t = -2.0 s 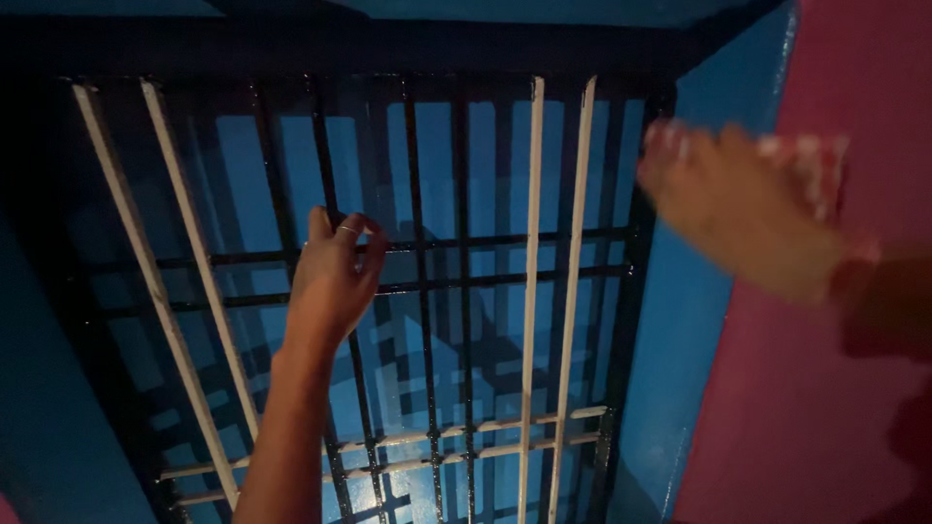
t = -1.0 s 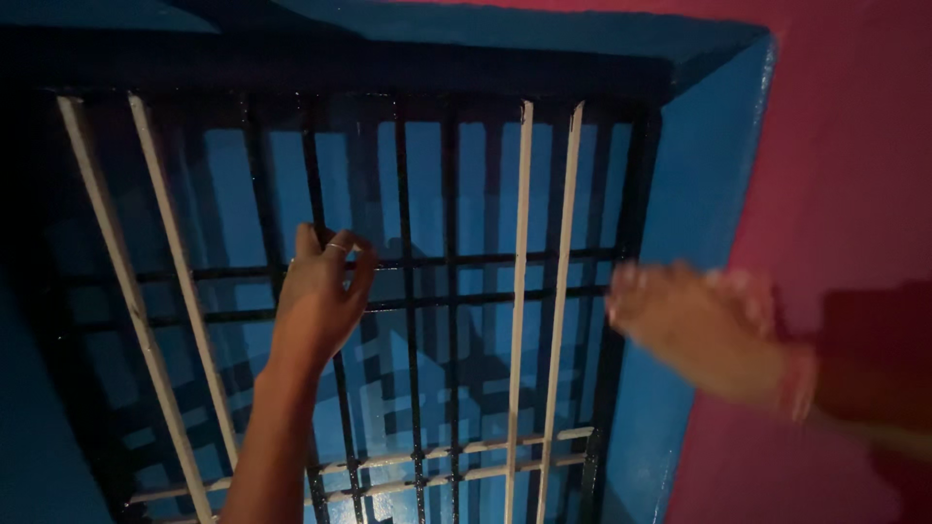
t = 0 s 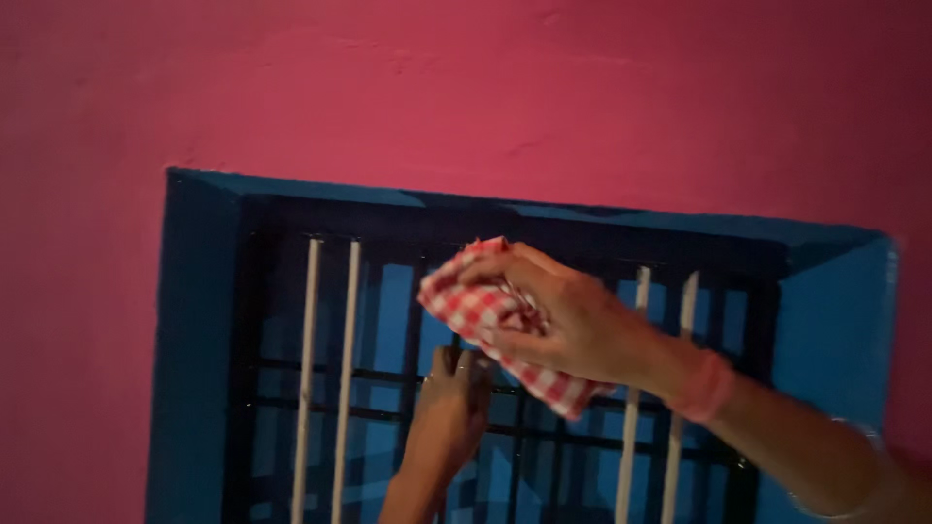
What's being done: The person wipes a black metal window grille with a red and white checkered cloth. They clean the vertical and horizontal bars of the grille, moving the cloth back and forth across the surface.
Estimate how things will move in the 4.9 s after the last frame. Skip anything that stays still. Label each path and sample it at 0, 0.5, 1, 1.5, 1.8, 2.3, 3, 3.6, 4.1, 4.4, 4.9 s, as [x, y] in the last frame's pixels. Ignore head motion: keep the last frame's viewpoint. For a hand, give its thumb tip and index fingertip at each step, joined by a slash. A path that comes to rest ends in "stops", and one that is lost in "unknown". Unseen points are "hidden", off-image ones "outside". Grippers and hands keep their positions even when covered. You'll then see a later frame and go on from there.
red and white checkered cloth: [502, 323] [377, 378] [279, 327] [265, 219] [251, 211] [300, 220] [342, 224] [368, 222] [499, 218] [447, 270] [197, 245]
left hand: [483, 370]/[475, 357] [363, 359]/[400, 350] [205, 302]/[250, 291] [198, 173]/[243, 161] [178, 181]/[220, 167] [255, 205]/[271, 203] [296, 199]/[314, 185] [329, 203]/[365, 195] [440, 194]/[455, 187] [408, 231]/[404, 221] [229, 273]/[231, 237]
right hand: [493, 345]/[469, 284] [392, 352]/[378, 331] [417, 264]/[425, 248] [448, 268]/[459, 237] [446, 271]/[456, 237] [446, 286]/[455, 238] [445, 286]/[453, 240] [444, 286]/[453, 239] [444, 291]/[445, 259] [442, 289]/[447, 250] [446, 278]/[443, 237]

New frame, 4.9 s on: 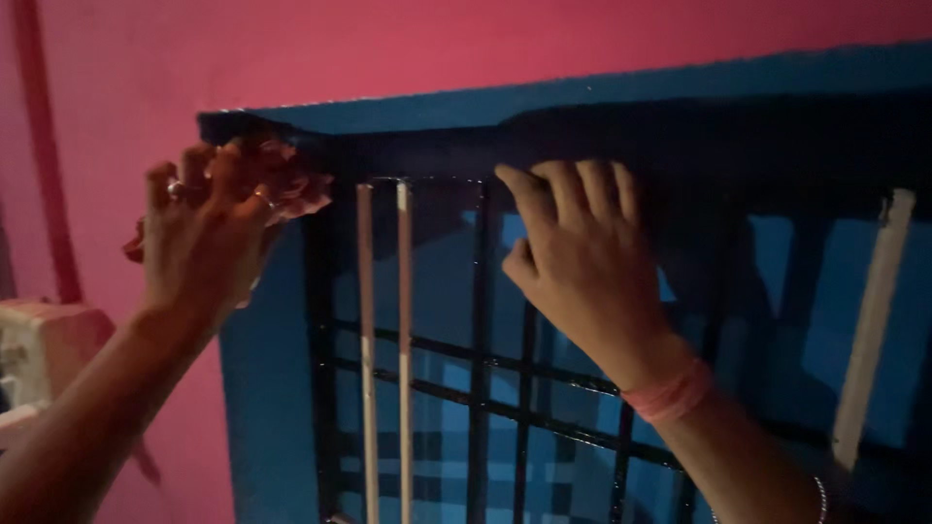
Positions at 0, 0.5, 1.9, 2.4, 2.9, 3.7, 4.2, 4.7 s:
red and white checkered cloth: [245, 196] [240, 229] [250, 279] [252, 353] [238, 449] [215, 206] [223, 242] [224, 284]
left hand: [283, 228]/[280, 187] [289, 250]/[266, 210] [299, 305]/[273, 287] [287, 368]/[307, 338] [261, 461]/[327, 445] [272, 220]/[275, 190] [269, 272]/[268, 246] [263, 307]/[275, 282]
right hand: [523, 233]/[513, 171] [513, 242]/[508, 178] [537, 245]/[494, 198] [529, 248]/[493, 207] [524, 246]/[491, 220] [515, 248]/[478, 228] stops

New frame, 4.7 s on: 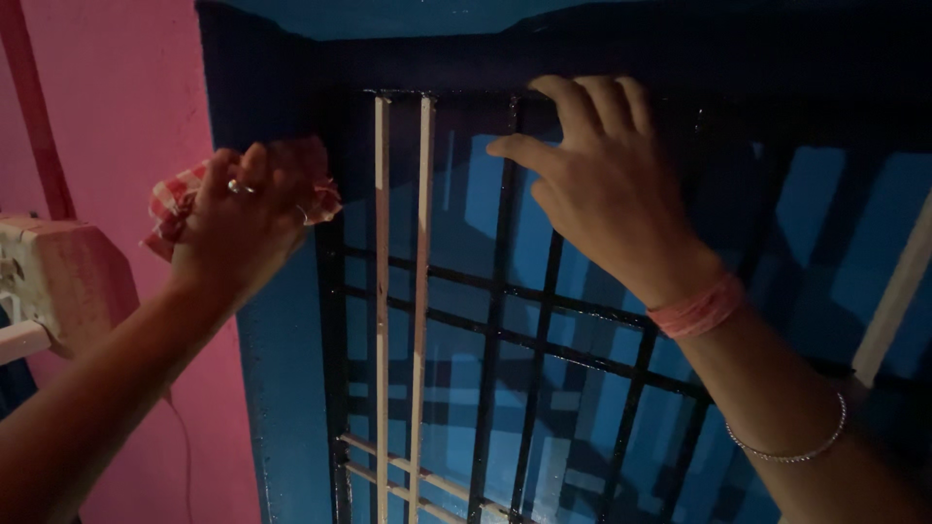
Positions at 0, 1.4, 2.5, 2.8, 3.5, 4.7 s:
red and white checkered cloth: [240, 196] [276, 157] [249, 168] [253, 179] [269, 255] [296, 224]
left hand: [280, 223]/[291, 197] [349, 157]/[359, 141] [350, 171]/[362, 149] [346, 189]/[346, 152] [349, 233]/[362, 226] [355, 206]/[353, 154]
right hand: [542, 163]/[507, 140] [547, 164]/[511, 133] [537, 150]/[507, 137] [535, 138]/[509, 139] [537, 175]/[514, 181] [472, 268]/[545, 245]

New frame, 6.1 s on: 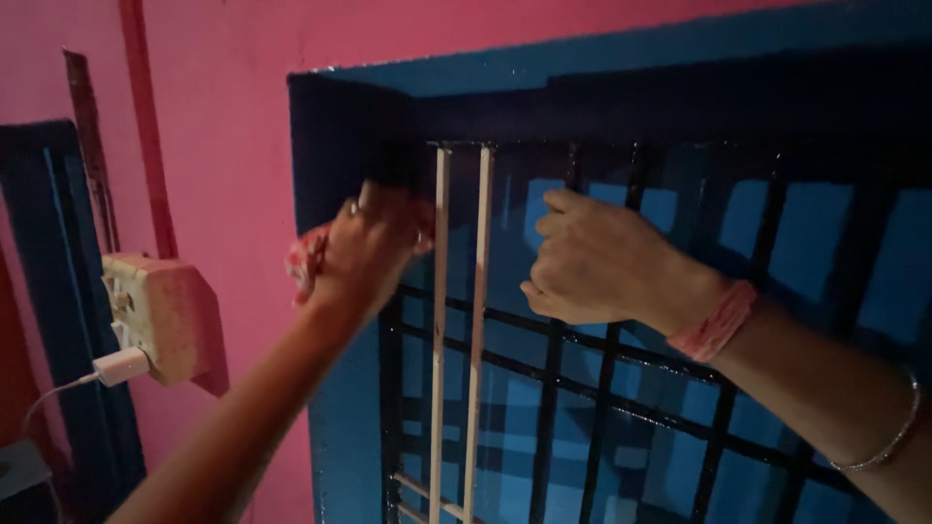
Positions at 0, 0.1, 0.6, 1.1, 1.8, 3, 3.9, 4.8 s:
red and white checkered cloth: [338, 255] [336, 287] [343, 350] [368, 363] [378, 366] [387, 319] [382, 327] [358, 329]
left hand: [413, 231]/[420, 229] [419, 260]/[426, 252] [399, 312]/[398, 309] [408, 349]/[407, 324] [417, 335]/[410, 324] [443, 311]/[426, 286] [414, 317]/[433, 275] [400, 333]/[415, 294]

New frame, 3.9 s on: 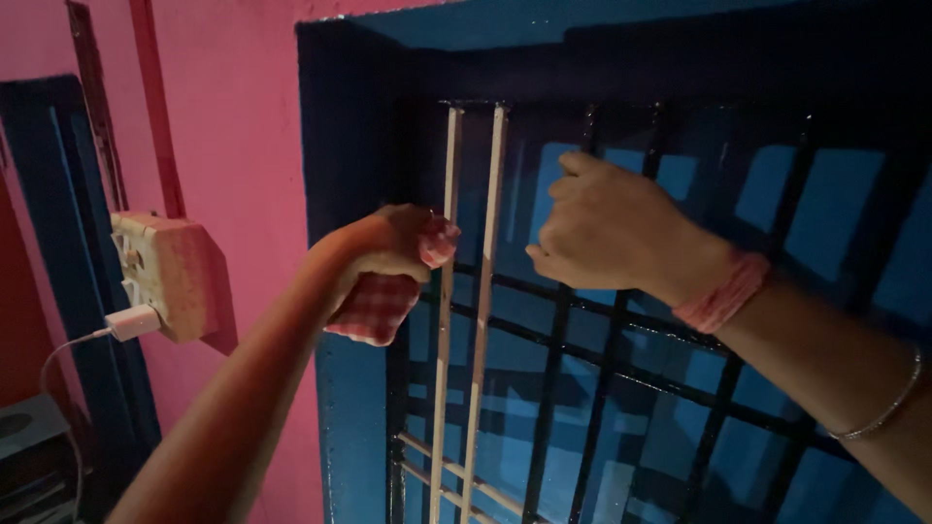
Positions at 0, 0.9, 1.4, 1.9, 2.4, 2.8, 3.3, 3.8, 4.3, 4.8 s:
red and white checkered cloth: [387, 288] [363, 289] [423, 330] [406, 306] [438, 320] [396, 280] [429, 345] [489, 324] [443, 315] [460, 355]
left hand: [419, 279]/[440, 238] [405, 294]/[421, 256] [461, 309]/[482, 276] [457, 309]/[475, 262] [481, 285]/[479, 271] [432, 294]/[449, 279] [476, 304]/[487, 277] [529, 286]/[519, 213] [501, 319]/[521, 287] [518, 330]/[523, 285]
right hand: [530, 257]/[602, 257] [534, 257]/[606, 260] [533, 258]/[604, 256] [534, 258]/[599, 255] [537, 252]/[605, 256] [533, 255]/[604, 259] [533, 260]/[604, 261] [535, 261]/[588, 259] [539, 302]/[602, 254] [545, 295]/[611, 251]

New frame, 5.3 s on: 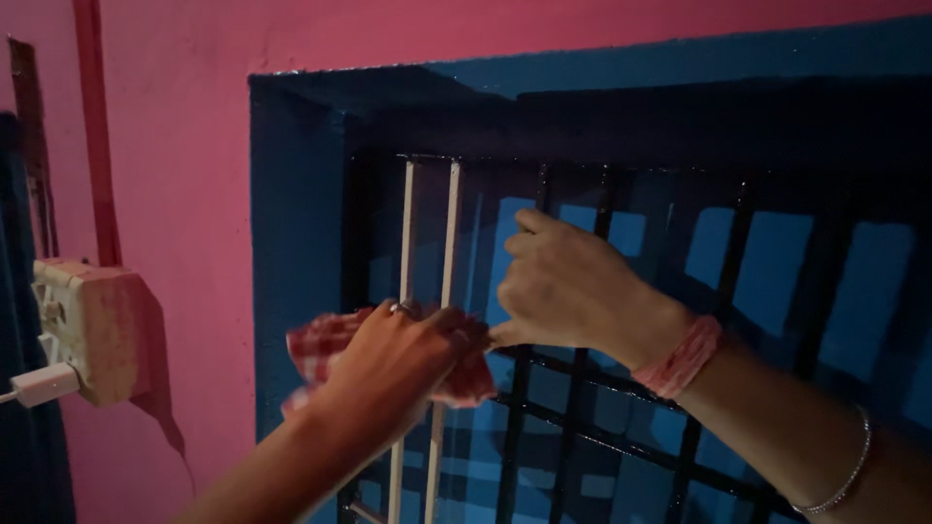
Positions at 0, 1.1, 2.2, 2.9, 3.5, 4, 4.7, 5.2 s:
red and white checkered cloth: [386, 361] [325, 395] [329, 420] [314, 411] [342, 442] [422, 403] [455, 396] [456, 424]
left hand: [451, 388]/[485, 350] [352, 400]/[378, 359] [383, 375]/[388, 356] [316, 382]/[354, 381] [340, 388]/[368, 379] [367, 389]/[376, 385] [403, 394]/[414, 398] [401, 465]/[419, 488]
right hand: [491, 363]/[555, 305] [480, 331]/[555, 318] [476, 326]/[554, 321] [474, 314]/[546, 320] outside/[321, 388] [413, 456]/[401, 393] [405, 415]/[403, 368] [413, 427]/[420, 387]

